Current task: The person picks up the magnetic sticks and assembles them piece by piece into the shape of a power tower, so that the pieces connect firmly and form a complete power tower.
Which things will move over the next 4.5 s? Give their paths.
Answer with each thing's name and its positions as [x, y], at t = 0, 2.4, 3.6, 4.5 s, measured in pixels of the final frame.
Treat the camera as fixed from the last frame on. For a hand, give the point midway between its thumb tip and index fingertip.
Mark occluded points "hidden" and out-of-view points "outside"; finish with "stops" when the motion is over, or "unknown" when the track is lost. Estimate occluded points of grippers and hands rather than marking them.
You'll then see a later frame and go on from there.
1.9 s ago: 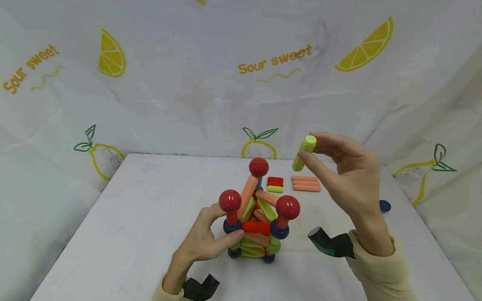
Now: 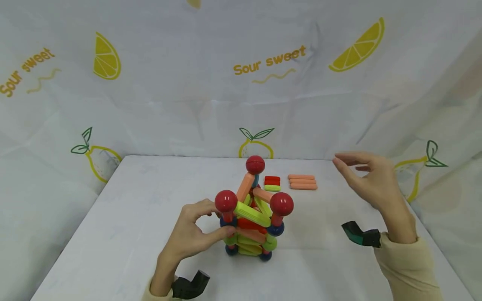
magnetic stick tower: [252, 217] [252, 217] [252, 217] [235, 210]
long lime green stick: [253, 215] [253, 215] [253, 215] [226, 199]
short lime green stick: [273, 188] hidden [255, 206] [226, 185]
left hand: [238, 223] [237, 223] [239, 224] [228, 197]

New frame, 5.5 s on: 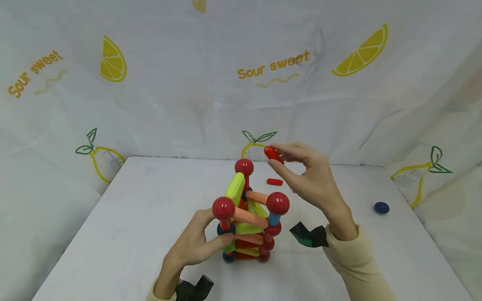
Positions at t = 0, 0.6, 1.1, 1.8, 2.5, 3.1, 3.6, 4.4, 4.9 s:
magnetic stick tower: [247, 217] [248, 216] [247, 214] [237, 209] [240, 209] [248, 213] stops
long lime green stick: [234, 196] [241, 185] [245, 182] [240, 178] [243, 180] [257, 192] [255, 191] [253, 190] [256, 193]
short lime green stick: [236, 185] [241, 178] [242, 177] [236, 168] [239, 169] [259, 178] [255, 174] [257, 178] [261, 182]
short red stick: [274, 156] [257, 195] [246, 198] [232, 188] [227, 187] [234, 182] stops
short red stick: [275, 181] [275, 181] [275, 181] [275, 181] [273, 189] [282, 151] [252, 196] [247, 198] [250, 201]
left hand: [241, 225] [240, 216] [240, 215] [215, 193] [242, 204] [240, 220] [238, 216] [243, 217] [245, 219]
right hand: [276, 161] [257, 202] [248, 207] [286, 157] [277, 190] [284, 158] [255, 202] [298, 173] [304, 195]

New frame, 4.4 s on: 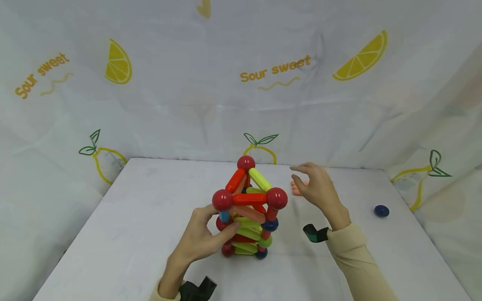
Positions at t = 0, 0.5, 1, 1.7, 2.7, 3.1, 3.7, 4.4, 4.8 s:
long peach stick: [297, 193] [300, 197] [283, 147] [253, 151] stops
long peach stick: [295, 188] [295, 188] [295, 188] hidden [300, 191] [298, 186] [282, 170] [263, 169] [265, 171]
right hand: [299, 174] [305, 197] [288, 149] [258, 153] [307, 193] [300, 185] [285, 166] [267, 168] [278, 165]

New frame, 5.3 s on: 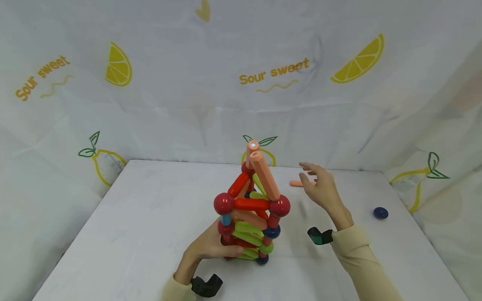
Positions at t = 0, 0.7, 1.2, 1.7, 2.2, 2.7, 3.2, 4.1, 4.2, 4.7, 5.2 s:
long lime green stick: [257, 196] [252, 191] [251, 180] [249, 186] stops
short lime green stick: [258, 182] [250, 179] [248, 172] [249, 178] stops
short red stick: [239, 185] [238, 197] [249, 192] [257, 200] stops
short red stick: [252, 204] [265, 197] [269, 182] stops
long peach stick: [251, 152] [238, 162] [241, 159] [244, 171] stops
long peach stick: [265, 176] [264, 165] [263, 152] stops
long peach stick: [300, 183] [298, 194] [300, 165] [289, 172] [278, 172] [274, 170] stops
dark blue ball: [380, 213] [380, 213] [380, 213] [380, 213] [380, 213] [380, 213] [380, 213] [380, 212] [380, 214] [366, 183] [298, 126]
left hand: [255, 232] [248, 222] [250, 214] [245, 210] [237, 207] [235, 197] [243, 189] [241, 198] stops
right hand: [306, 170] [301, 195] [303, 158] [294, 163] [280, 167] [275, 166] [289, 160] [386, 211] [387, 213] [368, 183] [306, 130]

